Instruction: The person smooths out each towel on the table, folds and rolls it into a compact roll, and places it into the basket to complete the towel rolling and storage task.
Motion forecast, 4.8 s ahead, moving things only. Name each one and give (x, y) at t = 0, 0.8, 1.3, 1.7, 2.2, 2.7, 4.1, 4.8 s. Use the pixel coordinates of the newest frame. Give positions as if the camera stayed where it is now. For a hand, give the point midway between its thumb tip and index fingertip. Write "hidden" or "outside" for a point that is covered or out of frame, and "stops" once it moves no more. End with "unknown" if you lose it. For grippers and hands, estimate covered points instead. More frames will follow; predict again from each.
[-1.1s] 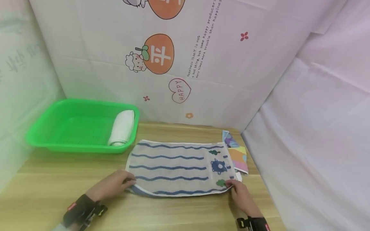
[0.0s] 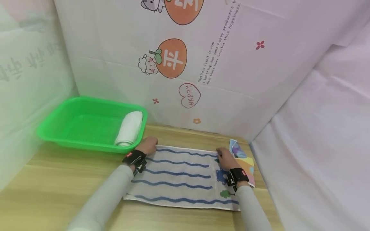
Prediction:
left hand: (158, 148) (160, 137) (160, 139) (159, 138) (151, 160) (144, 179) (150, 186) (154, 172)
right hand: (221, 152) (228, 152) (230, 155) (237, 153) (242, 180) (237, 197) (235, 169) (238, 176)

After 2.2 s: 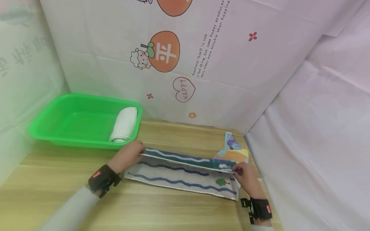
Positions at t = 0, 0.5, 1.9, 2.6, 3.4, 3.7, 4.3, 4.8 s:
blue and white wavy-striped towel: (185, 172) (185, 173) (184, 172) (184, 170) (194, 167) (192, 167) (174, 165) (175, 163)
left hand: (147, 155) (141, 174) (147, 181) (150, 167) (166, 161) (178, 157) (189, 161) (176, 166)
right hand: (238, 172) (233, 189) (231, 161) (234, 168) (245, 152) (226, 149) (185, 156) (174, 164)

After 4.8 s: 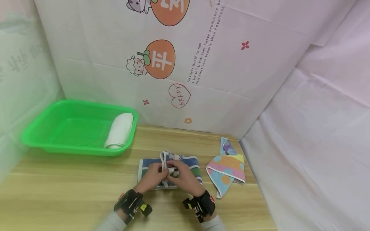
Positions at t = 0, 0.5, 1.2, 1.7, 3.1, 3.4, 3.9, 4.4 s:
blue and white wavy-striped towel: (171, 169) (168, 169) (168, 172) (167, 171) (166, 159) stops
left hand: (172, 172) (165, 168) (148, 168) (150, 157) (168, 178) (162, 174) (161, 172) (164, 174)
right hand: (169, 169) (179, 165) (187, 172) (185, 179) (173, 178) (169, 175) stops

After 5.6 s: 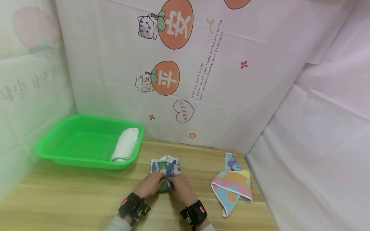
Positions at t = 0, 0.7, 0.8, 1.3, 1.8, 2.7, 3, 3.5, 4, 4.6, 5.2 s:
blue and white wavy-striped towel: (165, 172) (167, 178) (167, 178) (170, 181) (169, 181) (167, 182) (169, 181) (167, 180) (161, 176) (108, 127) (110, 138)
left hand: (170, 180) (171, 185) (172, 183) (175, 183) (173, 178) (170, 176) (171, 181) (169, 180) (164, 178) (109, 132) (113, 139)
right hand: (171, 186) (174, 182) (175, 183) (176, 181) (174, 186) (173, 182) (173, 180) (173, 179) (166, 173) (139, 148) (138, 147)

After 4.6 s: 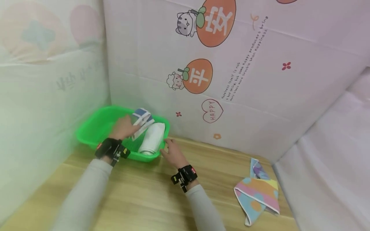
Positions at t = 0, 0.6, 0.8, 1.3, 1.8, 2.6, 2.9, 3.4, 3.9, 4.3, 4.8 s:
blue and white wavy-striped towel: (140, 122) (140, 132) (140, 132) (137, 136) stops
pastel striped polka-dot towel: (257, 192) (257, 192) (257, 192) (257, 192) (258, 186) (211, 168) (202, 169) (202, 162) (205, 167) (209, 172) (204, 189)
left hand: (140, 127) (142, 133) (142, 133) (178, 137) (190, 153) (208, 170) (195, 157) (183, 143) (180, 146) (180, 151) (173, 189)
right hand: (166, 144) (165, 143) (165, 143) (198, 154) (249, 181) (219, 155) (209, 155) (226, 156) (245, 163) (257, 173) (249, 207)

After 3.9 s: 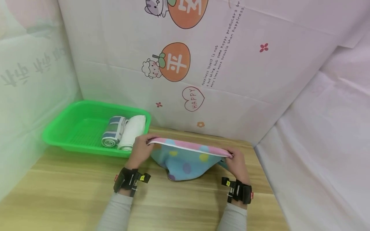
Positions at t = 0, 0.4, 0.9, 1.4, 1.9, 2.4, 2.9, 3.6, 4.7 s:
pastel striped polka-dot towel: (187, 158) (192, 164) (188, 181) (190, 185) (186, 186) (184, 185) (186, 179) stops
left hand: (160, 139) (160, 145) (154, 184) (174, 167) (159, 158) (162, 158) (161, 153) stops
right hand: (227, 152) (239, 160) (232, 193) (236, 197) (230, 208) (222, 175) (230, 164) (231, 163) (243, 174)

